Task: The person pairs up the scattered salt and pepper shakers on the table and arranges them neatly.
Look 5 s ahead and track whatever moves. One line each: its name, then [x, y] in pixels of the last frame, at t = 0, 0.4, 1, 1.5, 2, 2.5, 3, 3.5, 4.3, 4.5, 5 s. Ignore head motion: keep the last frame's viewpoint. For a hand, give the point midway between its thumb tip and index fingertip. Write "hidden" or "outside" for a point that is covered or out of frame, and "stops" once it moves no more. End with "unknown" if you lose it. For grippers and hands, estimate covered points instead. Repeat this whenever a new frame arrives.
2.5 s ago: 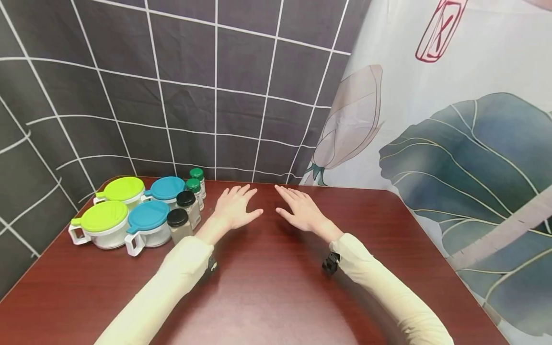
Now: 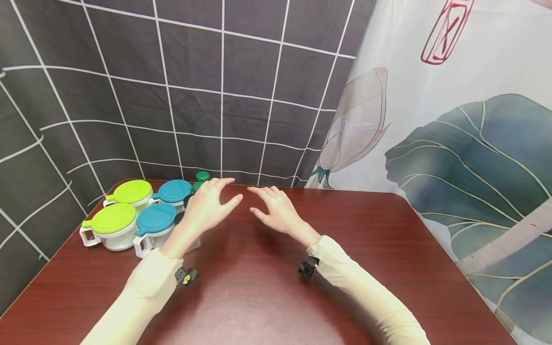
left hand: [239, 187] [231, 186] [219, 185] [209, 188] [202, 190] [197, 191] [189, 192] [180, 194] [166, 201] [161, 204] [154, 213]
right hand: [252, 199] [247, 199] [242, 198] [235, 200] [230, 199] [224, 200] [220, 199] [214, 199] [204, 200] [202, 200] [199, 202]

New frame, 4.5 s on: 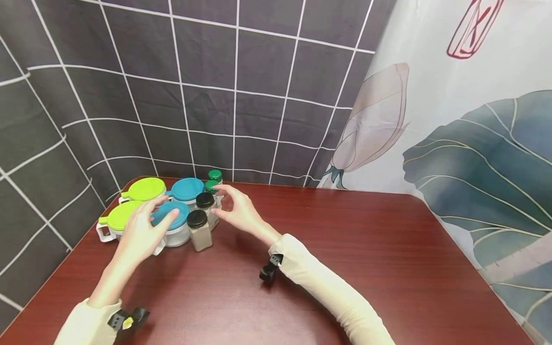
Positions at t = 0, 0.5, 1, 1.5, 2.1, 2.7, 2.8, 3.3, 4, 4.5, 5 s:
left hand: [174, 203] [167, 211] [165, 218] [159, 226] [155, 228] [154, 230] [155, 230] [155, 231] stops
right hand: [214, 199] [211, 201] [210, 201] [209, 203] [210, 203] [212, 205] [212, 206] [212, 209] stops

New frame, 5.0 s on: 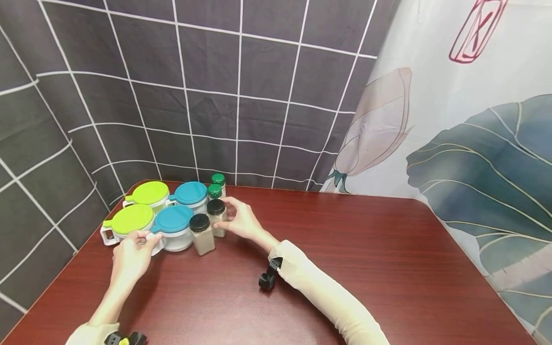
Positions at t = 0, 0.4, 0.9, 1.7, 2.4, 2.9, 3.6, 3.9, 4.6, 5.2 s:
white seasoning pot with blue lid: [173, 227] [172, 226] [169, 224] [170, 211] [177, 197] [187, 192] [207, 190] [216, 190] [232, 195] [242, 197]
square spice shaker with black lid: [217, 217] [218, 218] [222, 217] [235, 212] [242, 208] [246, 208] [256, 206] [262, 206] [272, 207] [279, 207]
left hand: [155, 236] [150, 236] [145, 233] [146, 222] [152, 207] [162, 200] [184, 196] [194, 197] [212, 199] [223, 199]
right hand: [218, 214] [219, 216] [223, 215] [236, 208] [244, 205] [248, 204] [258, 203] [264, 203] [275, 204] [281, 204]

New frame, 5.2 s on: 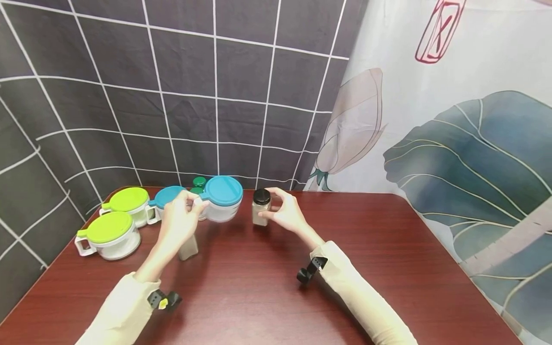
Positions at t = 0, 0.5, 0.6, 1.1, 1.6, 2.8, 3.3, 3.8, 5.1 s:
white seasoning pot with blue lid: [223, 198] [231, 200] [233, 202] [239, 206] [244, 210] [246, 209] [249, 204] [251, 203] [257, 199]
square spice shaker with black lid: [261, 207] [265, 206] [266, 207] [269, 206] [273, 207] [278, 206] [279, 204] [281, 203] [286, 200]
left hand: [203, 202] [213, 202] [215, 203] [223, 206] [227, 210] [232, 211] [235, 207] [238, 205] [246, 202]
right hand: [264, 204] [268, 203] [269, 203] [273, 202] [276, 204] [281, 202] [283, 200] [285, 199] [289, 195]

